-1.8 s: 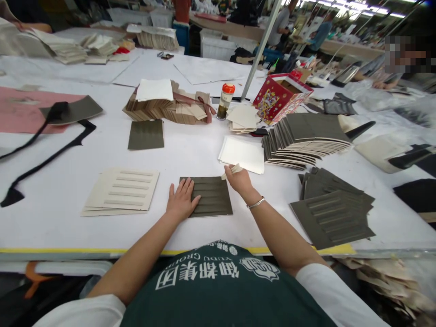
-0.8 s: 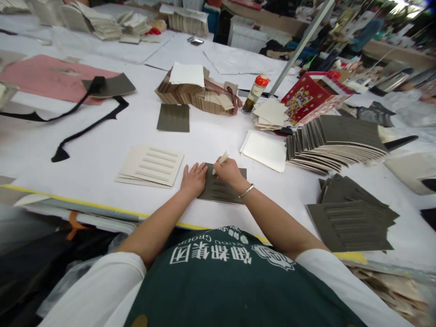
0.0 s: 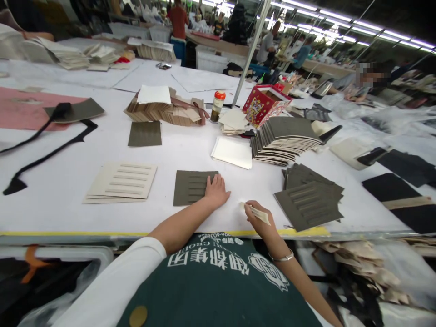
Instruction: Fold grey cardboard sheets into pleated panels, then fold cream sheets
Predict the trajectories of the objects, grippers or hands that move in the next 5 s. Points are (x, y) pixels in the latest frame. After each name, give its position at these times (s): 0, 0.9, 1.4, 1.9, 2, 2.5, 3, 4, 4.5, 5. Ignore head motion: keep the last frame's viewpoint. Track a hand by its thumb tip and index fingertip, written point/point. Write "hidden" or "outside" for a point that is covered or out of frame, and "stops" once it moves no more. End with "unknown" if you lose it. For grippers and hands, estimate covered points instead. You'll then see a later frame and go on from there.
grey ribbed panel: (197, 188) (191, 182) (190, 182) (191, 182) (190, 182) (192, 185) stops
flat cream creasing stick: (255, 213) (212, 165) (210, 164) (216, 178) (223, 189) (199, 165) (199, 165) (209, 193) (203, 187) (195, 172)
left hand: (229, 190)/(224, 178) (203, 201)/(207, 192) (204, 201)/(207, 193) (204, 201)/(207, 193) (205, 202)/(207, 194) (191, 198)/(184, 182) (192, 199)/(186, 182) (190, 203)/(184, 183) stops
right hand: (247, 207)/(246, 207) (206, 168)/(206, 171) (206, 166)/(205, 171) (209, 180)/(208, 184) (215, 190)/(215, 194) (196, 165)/(195, 169) (195, 167)/(195, 170) (201, 194)/(202, 197) (197, 190)/(197, 194) (189, 173)/(190, 176)

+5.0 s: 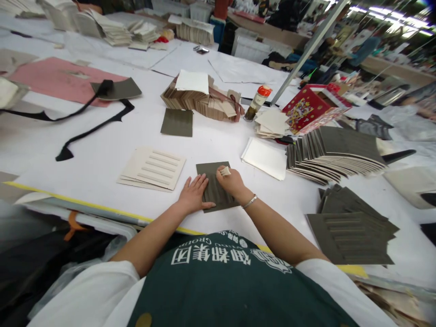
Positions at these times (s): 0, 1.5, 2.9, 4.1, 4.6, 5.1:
grey ribbed panel: (217, 186) (217, 186) (217, 193) (215, 199) (220, 211) (244, 206)
flat cream creasing stick: (225, 172) (218, 178) (277, 202) hidden (242, 185) (242, 185)
left hand: (213, 204)/(207, 180) (206, 205)/(203, 176) (230, 210)/(235, 197) (222, 185)/(217, 173) (220, 185)/(210, 184) (247, 169)/(237, 174)
right hand: (219, 173)/(218, 175) (211, 182)/(211, 185) (269, 201)/(271, 205) unknown

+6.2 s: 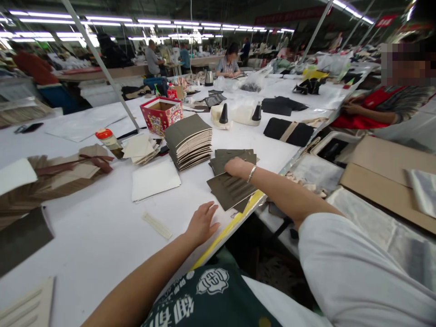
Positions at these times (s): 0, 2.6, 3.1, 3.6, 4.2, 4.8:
grey ribbed panel: (233, 186) hidden hidden (237, 160) stops
flat cream creasing stick: (157, 226) hidden (185, 217) (195, 200) (200, 202) (206, 204)
cream sheet with raised strips: (29, 307) outside outside (110, 286) (125, 276) (125, 276)
grey sheet with white backing: (155, 179) (155, 179) (155, 179) (155, 179) (157, 184) (134, 200)
left hand: (218, 225)/(217, 208) outside outside (131, 298)/(134, 276) (131, 208)/(126, 203) (106, 222)/(102, 219)

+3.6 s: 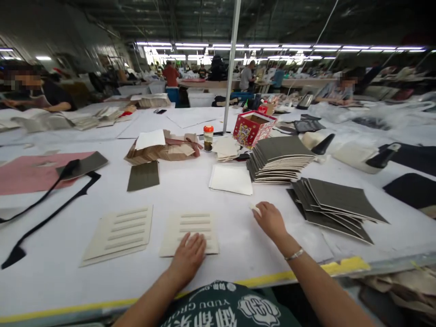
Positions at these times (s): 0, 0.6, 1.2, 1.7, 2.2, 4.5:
flat cream creasing stick: (258, 211) (263, 216) (267, 220) stops
grey sheet with white backing: (231, 178) (231, 178) (212, 181) (212, 183) (213, 182) (214, 252)
left hand: (202, 254)/(207, 240) (210, 186)/(206, 181) (190, 187)/(187, 183) (189, 194)/(189, 187) (195, 188)/(196, 185) (196, 280)/(197, 262)
right hand: (254, 209)/(255, 208) (222, 189)/(220, 185) (202, 189)/(200, 192) (201, 191)/(200, 193) (202, 189)/(203, 193) (225, 259)/(232, 270)

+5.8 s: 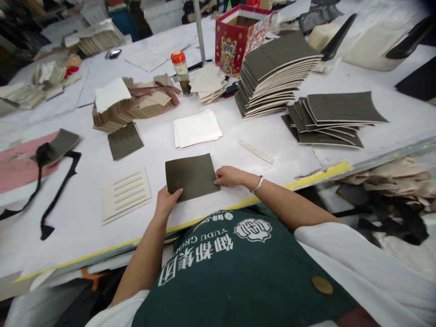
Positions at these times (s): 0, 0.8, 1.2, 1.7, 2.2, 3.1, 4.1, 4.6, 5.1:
left hand: (182, 189)/(177, 184) (179, 191)/(176, 188) (172, 198)/(168, 196) (171, 199)/(169, 197) (171, 198)/(169, 196) (170, 197)/(168, 194) (171, 198)/(169, 196) (171, 199)/(170, 196) (207, 204)/(207, 195)

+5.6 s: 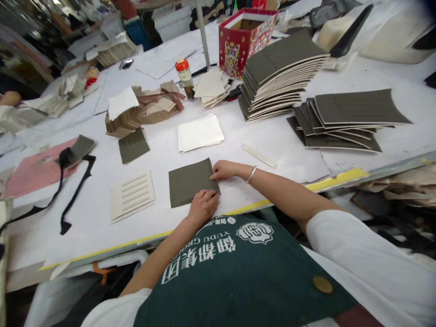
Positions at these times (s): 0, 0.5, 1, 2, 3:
left hand: (217, 202)/(220, 196) (217, 190)/(216, 186) (217, 190)/(217, 187) (191, 191)/(195, 186) (195, 198)/(196, 196)
right hand: (213, 179)/(218, 182) (215, 176)/(216, 176) (213, 168)/(214, 169) (215, 170)/(211, 166) (205, 194)/(200, 192)

